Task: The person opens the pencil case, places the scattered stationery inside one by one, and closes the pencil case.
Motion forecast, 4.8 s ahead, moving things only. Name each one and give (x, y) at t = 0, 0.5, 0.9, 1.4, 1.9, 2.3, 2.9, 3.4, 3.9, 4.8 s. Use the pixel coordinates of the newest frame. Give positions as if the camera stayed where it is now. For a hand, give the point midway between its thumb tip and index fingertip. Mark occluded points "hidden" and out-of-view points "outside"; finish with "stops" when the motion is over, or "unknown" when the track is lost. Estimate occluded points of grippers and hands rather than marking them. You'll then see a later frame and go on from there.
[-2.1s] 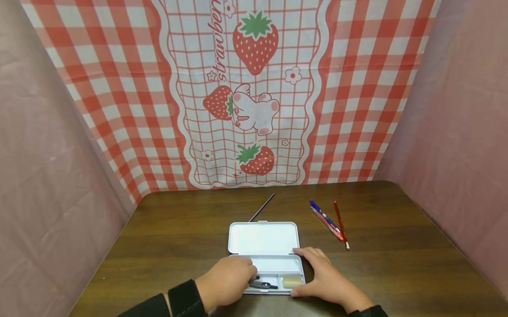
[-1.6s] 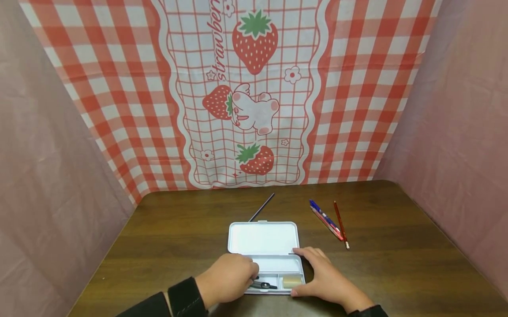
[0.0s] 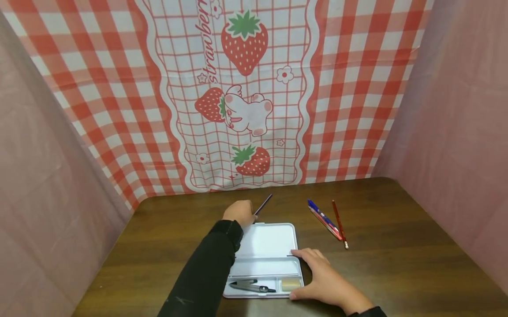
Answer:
dark blue pencil: (260, 208) (261, 208) (262, 210) (253, 200) (258, 205) (250, 221) (250, 228) (259, 252) (265, 263) (263, 269)
left hand: (259, 217) (257, 219) (257, 219) (247, 211) (248, 216) (241, 231) (243, 243) (248, 258) (254, 263) (248, 264)

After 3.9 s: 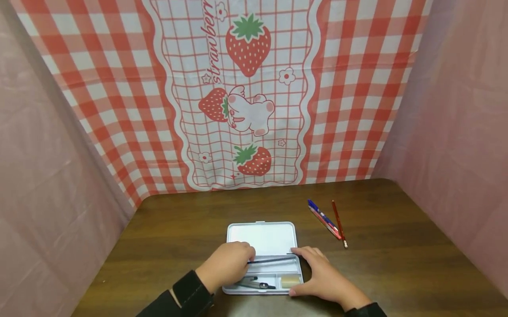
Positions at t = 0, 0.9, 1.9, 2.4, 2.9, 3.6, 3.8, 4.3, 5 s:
red pencil: (339, 223) (339, 223) (339, 223) (339, 223) (339, 223) (339, 223) (329, 220) (318, 216) (304, 211)
left hand: (254, 260) (249, 260) (242, 271) stops
right hand: (294, 267) (294, 259) (302, 242) (308, 230) (320, 208) (346, 214) (344, 221) unknown

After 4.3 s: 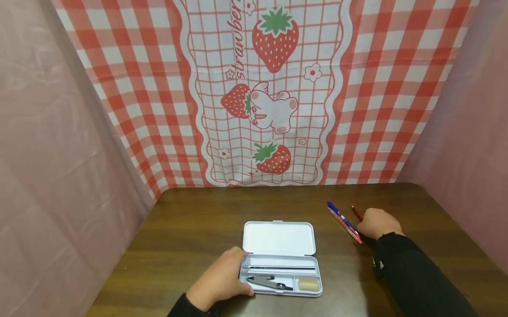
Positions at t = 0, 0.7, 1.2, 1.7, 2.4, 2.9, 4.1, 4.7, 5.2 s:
red pencil: (348, 221) (334, 215) (306, 233) (291, 249) (277, 266) (278, 269) (281, 272) stops

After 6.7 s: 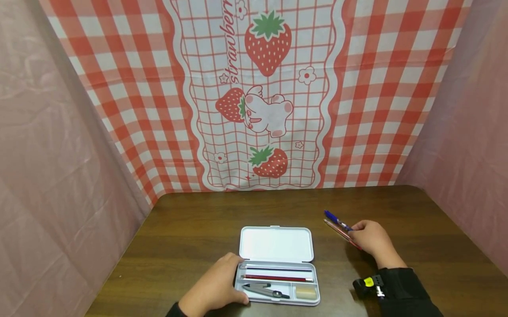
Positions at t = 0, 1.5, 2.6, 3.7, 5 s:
blue pen: (343, 225) (320, 212) (274, 264) (272, 280) (272, 276)
right hand: (355, 231) (330, 219) (289, 263) (286, 279) (287, 274)

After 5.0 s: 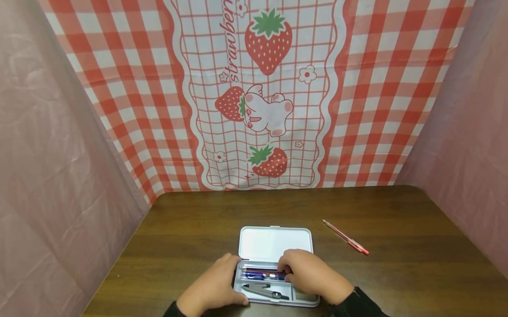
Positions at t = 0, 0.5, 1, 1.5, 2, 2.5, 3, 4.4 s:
red pen: (346, 237) (346, 237) (346, 237) (346, 237) (345, 234) (341, 234) (337, 223) (281, 260)
right hand: (286, 274) (286, 273) (296, 262) (346, 234) (354, 237) (354, 233) (345, 227) (291, 261)

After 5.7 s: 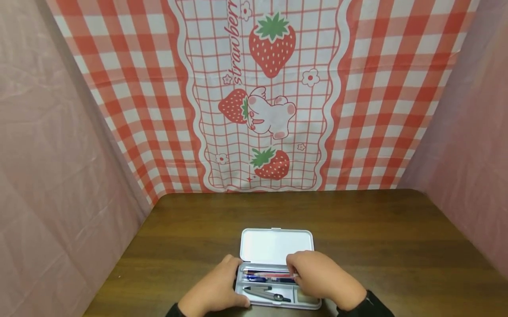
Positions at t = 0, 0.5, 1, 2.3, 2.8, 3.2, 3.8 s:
right hand: (298, 275) (297, 275) (297, 273) (315, 230) (312, 230) stops

